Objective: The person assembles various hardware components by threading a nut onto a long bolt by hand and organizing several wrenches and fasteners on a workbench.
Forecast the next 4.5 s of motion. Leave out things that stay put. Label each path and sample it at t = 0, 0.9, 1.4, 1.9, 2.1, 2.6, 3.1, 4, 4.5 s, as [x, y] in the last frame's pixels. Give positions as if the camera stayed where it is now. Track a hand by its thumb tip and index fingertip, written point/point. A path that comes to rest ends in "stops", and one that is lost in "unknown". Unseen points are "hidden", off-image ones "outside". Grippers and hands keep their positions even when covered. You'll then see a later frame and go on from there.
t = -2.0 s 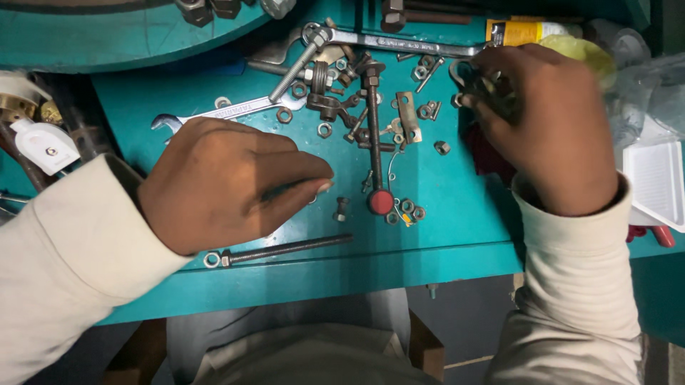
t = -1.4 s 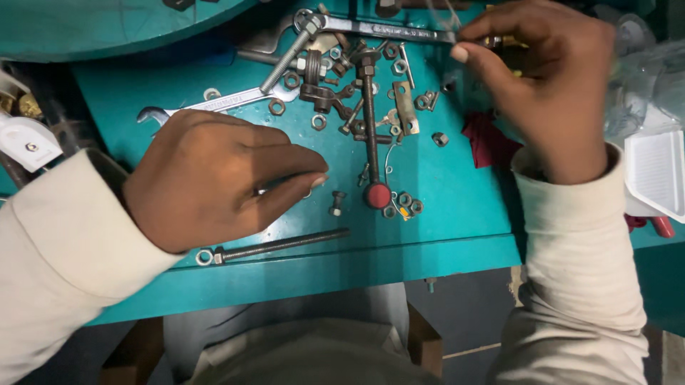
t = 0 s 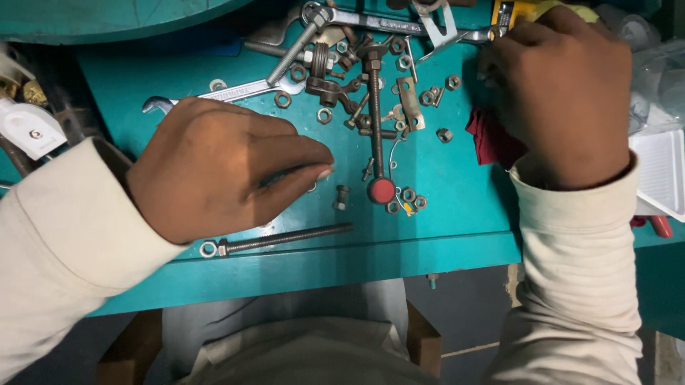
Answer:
long silver hex bolt: hidden [340, 143] [319, 159] [322, 161] [320, 159] [316, 162] [312, 167] [304, 183] [305, 182]
silver hex nut: [405, 63] [405, 63] [405, 63] [394, 64] [411, 77] [378, 135] [369, 140] [355, 183] [361, 188]
left hand: [320, 174]/[317, 169] [315, 178]/[336, 114] [311, 182]/[321, 157] [301, 182]/[314, 157] [297, 184]/[307, 157] [291, 184]/[306, 159] [294, 188]/[304, 163] [295, 198]/[297, 176] [293, 194]/[303, 175]
right hand: [506, 78]/[500, 70] [361, 138]/[363, 116] [429, 67]/[416, 47] [400, 77]/[393, 45] [408, 82]/[419, 36] [380, 140]/[388, 113] [373, 147]/[374, 116] [332, 198]/[347, 158] [346, 184]/[333, 172]

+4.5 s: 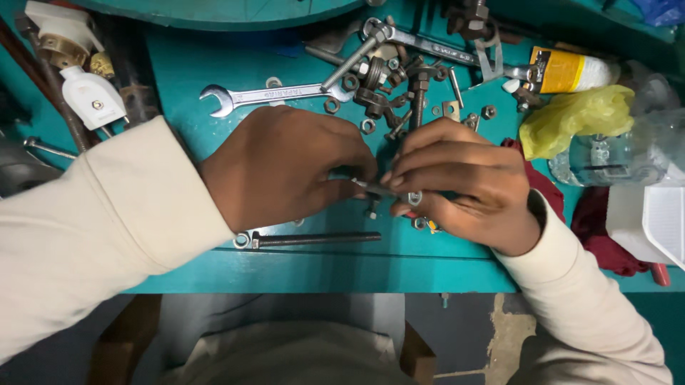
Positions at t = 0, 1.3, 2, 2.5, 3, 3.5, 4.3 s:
long silver hex bolt: [366, 185] [370, 188] [369, 192] [368, 195] [384, 160] [373, 167] [384, 161]
silver hex nut: [413, 197] [408, 194] [408, 193] [405, 199] [442, 155] [425, 152] [402, 157]
left hand: [352, 195]/[365, 178] [355, 196]/[370, 184] [360, 201]/[367, 186] [359, 210]/[363, 192] [372, 179]/[368, 170] [380, 181]/[401, 153] [369, 180]/[369, 162]
right hand: [408, 191]/[402, 178] [397, 207]/[407, 185] [396, 210]/[407, 174] [390, 217]/[408, 186] [429, 163]/[440, 140] [417, 177]/[423, 134] [409, 168]/[395, 154]

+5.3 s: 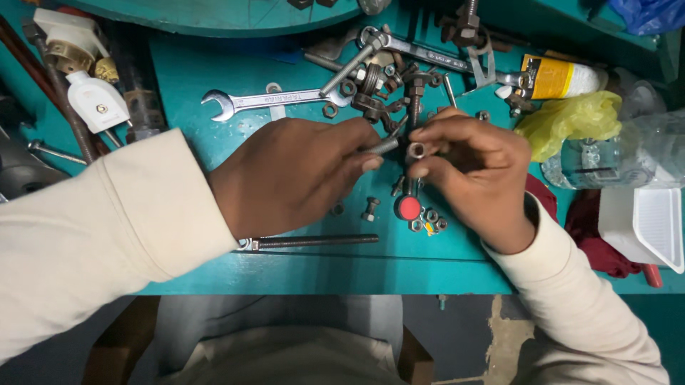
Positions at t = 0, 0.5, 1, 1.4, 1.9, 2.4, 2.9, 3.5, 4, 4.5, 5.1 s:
long silver hex bolt: [377, 150] [372, 162] [357, 169] [359, 171] [375, 168] [378, 169] [381, 171] [381, 177] [381, 181] [381, 189] [385, 177]
silver hex nut: [416, 151] [407, 158] [404, 160] [400, 164] [399, 165] [398, 168] [400, 171] [400, 176] [397, 178] [399, 189] [403, 176]
left hand: [372, 166]/[368, 153] [371, 178]/[370, 165] [375, 186]/[376, 169] [370, 183]/[386, 163] [373, 181]/[381, 165] [369, 183]/[379, 170] [371, 181]/[388, 167] [367, 188]/[383, 177] [377, 195]/[373, 182] [372, 200]/[372, 192] [374, 191]/[379, 181]
right hand: [410, 162]/[416, 135] [396, 172]/[409, 143] [404, 167]/[408, 142] [399, 171]/[403, 148] [397, 178]/[403, 149] [399, 179]/[404, 154] [397, 180]/[396, 155] [383, 190]/[398, 159] [390, 180]/[389, 174] [386, 202]/[392, 180] [397, 189]/[394, 169]

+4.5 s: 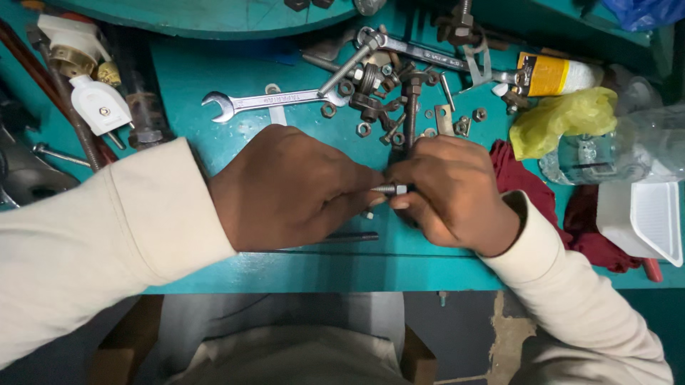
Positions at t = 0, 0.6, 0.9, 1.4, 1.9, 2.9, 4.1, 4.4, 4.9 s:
long silver hex bolt: [381, 189] [385, 178] [380, 174] [381, 175] [378, 143] [371, 120] [376, 131] [384, 146] [368, 179]
silver hex nut: [400, 189] [404, 176] [397, 174] [397, 173] [384, 164] stops
small steel hex nut: [417, 225] [417, 225] [417, 225] [417, 225] [417, 225] [417, 225] [446, 185] [462, 166] [418, 185]
left hand: [373, 201]/[372, 192] [374, 192]/[380, 181] [370, 185]/[369, 182] [370, 181]/[366, 192] [364, 147]/[360, 176] [362, 127]/[356, 165] [367, 137]/[358, 175] [379, 151]/[365, 176] [373, 194]/[395, 182]
right hand: [386, 202]/[393, 180] [398, 189]/[395, 169] [393, 179]/[398, 161] [416, 173]/[409, 169] [439, 168]/[421, 161] [484, 166]/[495, 159] [461, 188]/[462, 184] [476, 174]/[482, 172] [425, 191]/[446, 164]

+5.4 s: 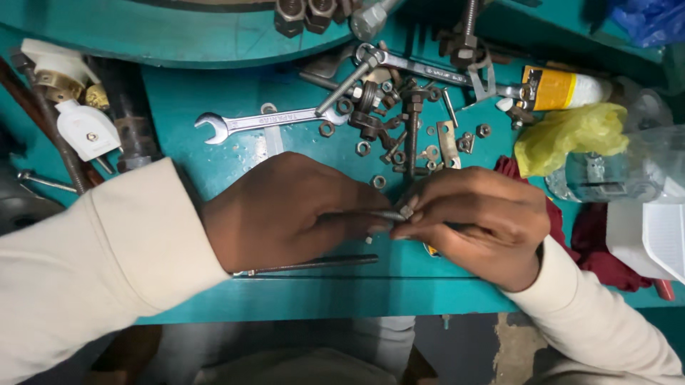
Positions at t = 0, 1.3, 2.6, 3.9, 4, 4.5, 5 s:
long silver hex bolt: [362, 214] [369, 213] [367, 197] [367, 178] [365, 175] [351, 159] [362, 176]
small steel hex nut: [407, 212] [409, 212] [475, 127] [466, 141] [466, 141] [466, 141] hidden
dark hex nut: hidden hidden [484, 174] [484, 174] [484, 174] [482, 177] [470, 180]
left hand: [367, 232]/[387, 211] [369, 230]/[384, 209] [374, 214]/[391, 191] [387, 189]/[387, 174] [385, 183]/[385, 166] [381, 163]/[373, 157] [382, 189]/[380, 181]
right hand: [412, 217]/[425, 211] [399, 220]/[417, 198] [473, 148]/[494, 127] [516, 164]/[505, 151] [521, 159]/[512, 145] [491, 189]/[490, 173] [470, 189]/[483, 165]

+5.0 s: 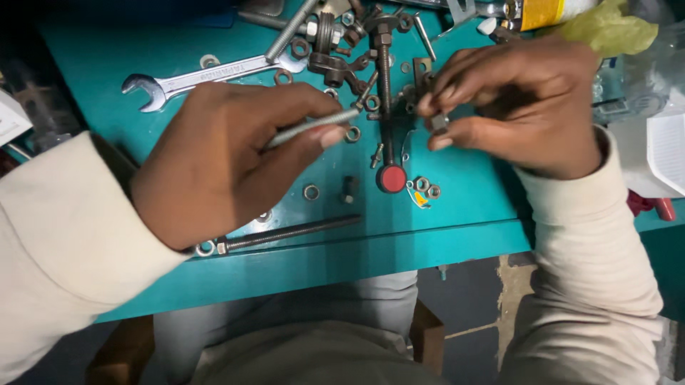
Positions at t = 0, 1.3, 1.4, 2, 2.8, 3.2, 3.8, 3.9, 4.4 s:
long silver hex bolt: [310, 126] [332, 158] [331, 157] [367, 87] [315, 135] [318, 120] [327, 123] [328, 115] [319, 110]
dark hex nut: [439, 123] [377, 150] [376, 149] [426, 73] [373, 135] [375, 118] [371, 124] [377, 128] [375, 132]
left hand: [334, 138]/[335, 131] [335, 178]/[355, 148] [335, 173]/[354, 141] [331, 139]/[351, 70] [329, 146]/[350, 133] [327, 118]/[351, 113] [335, 139]/[359, 129] [329, 131]/[358, 121] [320, 123]/[349, 122]
right hand: [438, 131]/[450, 101] [365, 159]/[377, 138] [364, 170]/[376, 124] [410, 87]/[415, 58] [377, 130]/[381, 138] [370, 135]/[367, 99] [368, 131]/[374, 109] [366, 147]/[375, 111] [362, 148]/[373, 120]

